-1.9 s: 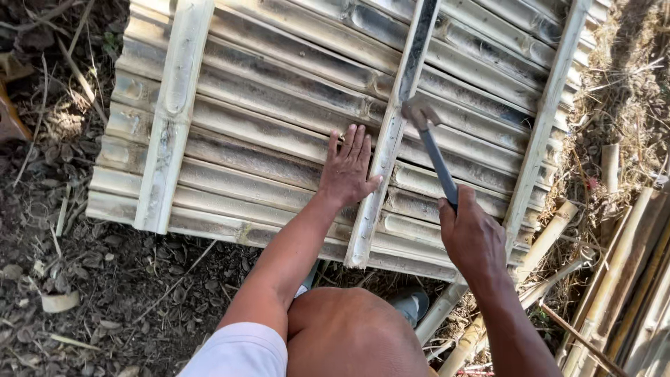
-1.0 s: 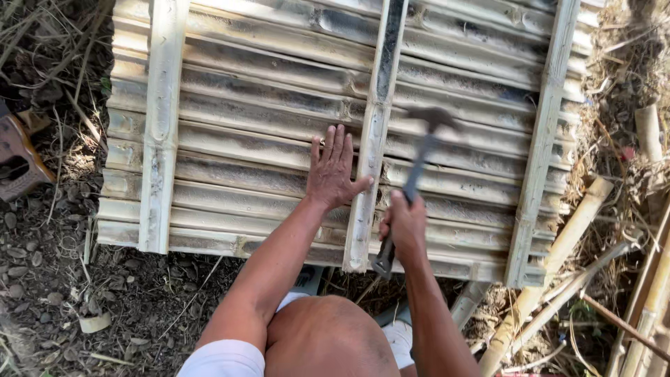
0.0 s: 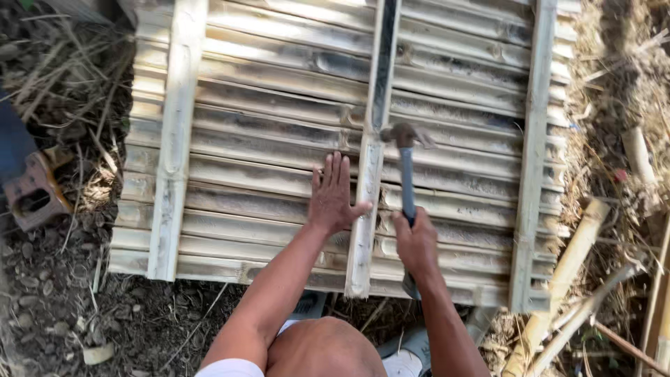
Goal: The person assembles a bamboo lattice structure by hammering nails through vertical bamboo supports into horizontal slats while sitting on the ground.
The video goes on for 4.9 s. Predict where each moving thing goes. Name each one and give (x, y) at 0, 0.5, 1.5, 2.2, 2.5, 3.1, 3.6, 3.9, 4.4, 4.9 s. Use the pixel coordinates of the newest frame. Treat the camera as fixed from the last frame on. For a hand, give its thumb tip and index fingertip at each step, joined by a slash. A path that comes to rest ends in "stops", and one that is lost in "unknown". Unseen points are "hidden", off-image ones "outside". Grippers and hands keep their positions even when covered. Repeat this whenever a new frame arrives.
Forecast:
claw hammer with blue-grey handle: (407, 199) (407, 213) (396, 176) (449, 157) (396, 175) (407, 210) (387, 171) (489, 140) (516, 109) (438, 113)
left hand: (373, 206)/(342, 157) (371, 204)/(345, 160) (369, 207)/(345, 163) (365, 212)/(340, 169) (366, 210)/(341, 164) (361, 201)/(338, 158) (357, 192)/(335, 155) (353, 187)/(332, 151) (353, 185)/(332, 149) (354, 183)/(332, 145)
right hand: (399, 215)/(399, 220) (397, 225)/(401, 228) (386, 184)/(387, 191) (425, 172)/(422, 179) (388, 184)/(388, 189) (398, 221)/(400, 232) (389, 174)/(387, 180) (432, 161)/(429, 167) (447, 143)/(440, 152) (401, 147)/(402, 155)

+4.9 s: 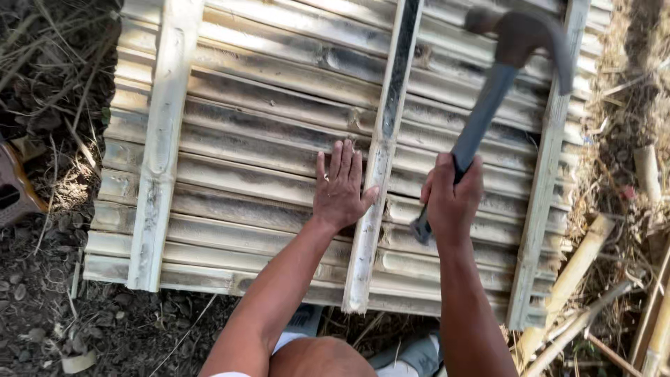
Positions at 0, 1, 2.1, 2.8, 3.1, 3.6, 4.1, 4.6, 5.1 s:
claw hammer with blue-grey handle: (476, 126) (461, 128) (476, 101) (411, 107) (496, 69) (499, 83) (502, 68) (428, 85) (465, 36)
left hand: (377, 192)/(354, 152) (384, 148)/(355, 104) (380, 150)/(350, 108) (377, 156)/(346, 114) stops
right hand: (434, 159)/(434, 168) (443, 144)/(442, 151) (446, 119)/(443, 129) (403, 118)/(402, 127) (443, 108)/(444, 118) (453, 100)/(447, 110) (452, 88)/(449, 96) (421, 95)/(421, 102) (442, 48)/(439, 60)

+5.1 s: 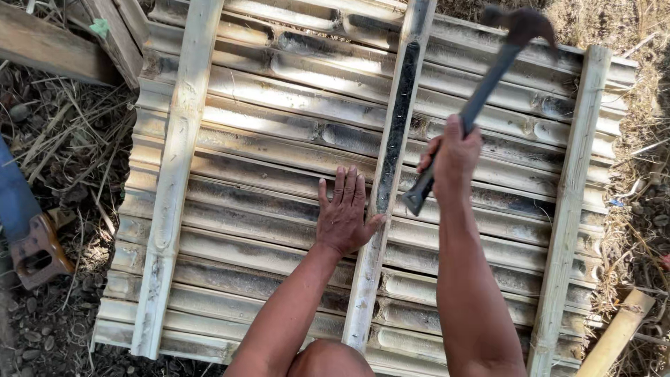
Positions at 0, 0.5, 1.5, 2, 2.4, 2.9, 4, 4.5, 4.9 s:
claw hammer with blue-grey handle: (471, 110) (426, 121) (432, 178) outside outside outside outside outside outside
bamboo slat panel: (361, 188) (361, 188) (361, 188) (361, 188) (361, 188) (369, 202) (484, 264) (436, 352) (436, 352)
left hand: (383, 218)/(358, 175) (381, 212)/(356, 170) (384, 212)/(358, 169) (318, 287)/(299, 249) outside/(235, 376) (206, 342)/(230, 321) (304, 332)/(311, 328) (184, 315)/(183, 319) (200, 330)/(198, 312)
right hand: (448, 120)/(447, 130) (415, 129)/(414, 138) (413, 166)/(419, 176) (403, 320)/(413, 320) (431, 375)/(449, 374) outside outside outside unknown

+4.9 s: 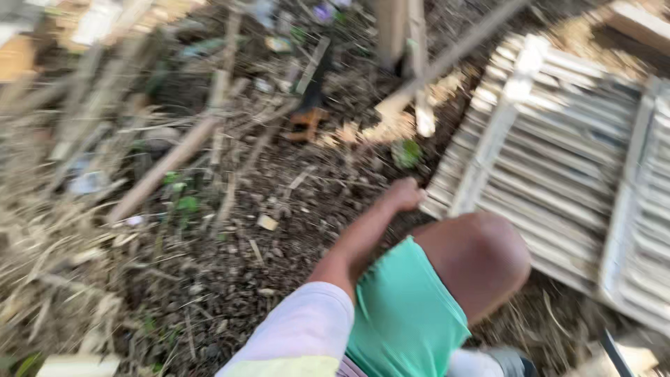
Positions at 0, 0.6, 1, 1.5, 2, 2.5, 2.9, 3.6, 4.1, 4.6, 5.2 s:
claw hammer with blue-grey handle: (579, 307) (492, 246) (490, 226) (450, 191) (450, 191) (450, 191) (450, 191) (449, 207) (444, 155) (413, 144) (411, 142)
bamboo slat panel: (612, 173) (569, 166) (551, 141) (522, 119) (519, 119) (517, 132) (525, 149) (532, 151) (531, 156) (535, 154) (542, 152)
left hand: (429, 189)/(413, 189) (397, 194)/(388, 204) (400, 179)/(388, 190) (407, 160)/(400, 171) (407, 165)/(401, 175) (397, 186)/(386, 197) (398, 193)/(390, 204) (400, 195)/(391, 205) (402, 195)/(393, 208) (405, 197)/(398, 211) (405, 201)/(397, 215)

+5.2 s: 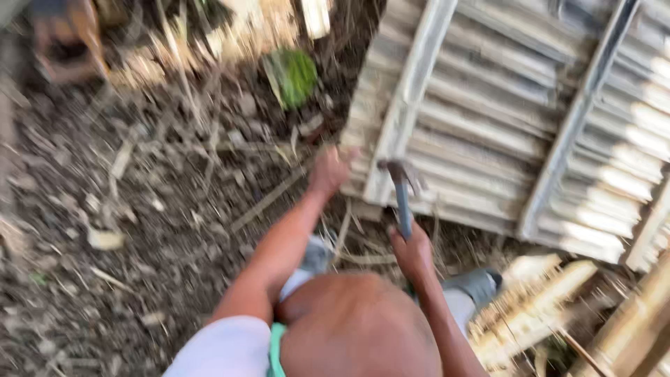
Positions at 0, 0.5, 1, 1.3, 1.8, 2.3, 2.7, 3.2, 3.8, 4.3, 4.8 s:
claw hammer with blue-grey handle: (404, 218) (399, 203) (404, 216) (429, 211) (414, 248) (402, 235) (413, 227) (430, 236) (398, 236) (408, 218) (474, 205)
bamboo slat panel: (565, 89) (554, 90) (554, 91) (556, 88) (555, 106) (548, 102) (551, 91) (547, 86) (560, 89) (562, 97) (554, 105)
left hand: (353, 148)/(340, 161) (356, 146)/(341, 152) (359, 149)/(338, 142) (357, 149)/(336, 141) (357, 151)/(339, 148) (357, 145)/(339, 149) (355, 150)/(338, 149) (352, 152)/(337, 152) (352, 144)/(337, 136) (352, 151)/(337, 145) (347, 156)/(335, 154)
right hand: (389, 223)/(396, 229) (424, 219)/(435, 214) (411, 234)/(420, 233) (405, 237)/(411, 241) (412, 262)/(425, 253) (403, 256)/(409, 254) (415, 254)/(417, 253) (419, 260)/(416, 260) (386, 246)/(381, 255) (384, 236)/(388, 253) (410, 220)/(408, 233)

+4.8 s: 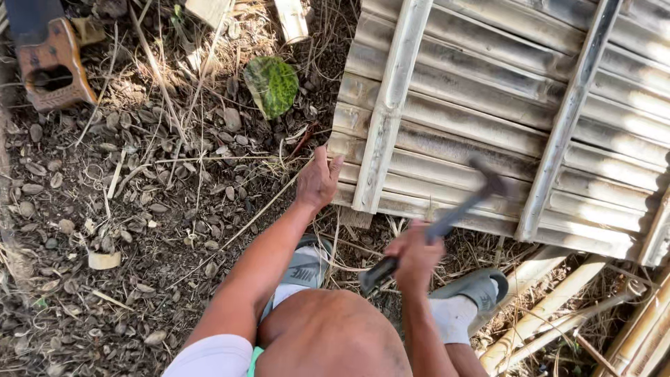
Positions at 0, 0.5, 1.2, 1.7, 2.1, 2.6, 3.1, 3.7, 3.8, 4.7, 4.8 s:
claw hammer with blue-grey handle: (440, 227) (389, 225) (412, 209) (369, 221) (428, 212) (443, 193) (491, 182) (423, 187) (454, 188) (493, 158) (518, 157)
bamboo slat panel: (546, 99) (547, 89) (549, 87) (556, 75) (552, 89) (550, 88) (548, 98) (552, 76) (549, 89) stops
left hand: (338, 158)/(327, 156) (334, 153)/(328, 158) (335, 156)/(321, 145) (333, 153)/(322, 147) (346, 130)/(330, 138) (339, 132)/(334, 142) (341, 135)/(333, 144) (342, 133)/(328, 137) (342, 133)/(328, 139) stops
right hand: (402, 222)/(400, 235) (389, 219)/(392, 229) (397, 230)/(401, 238) (365, 245)/(374, 243) (424, 221)/(417, 227) (424, 199)/(421, 207) (454, 195)/(458, 196) (410, 198)/(407, 210) (433, 183)/(429, 192) (454, 158)/(450, 164) (441, 163)/(442, 164)

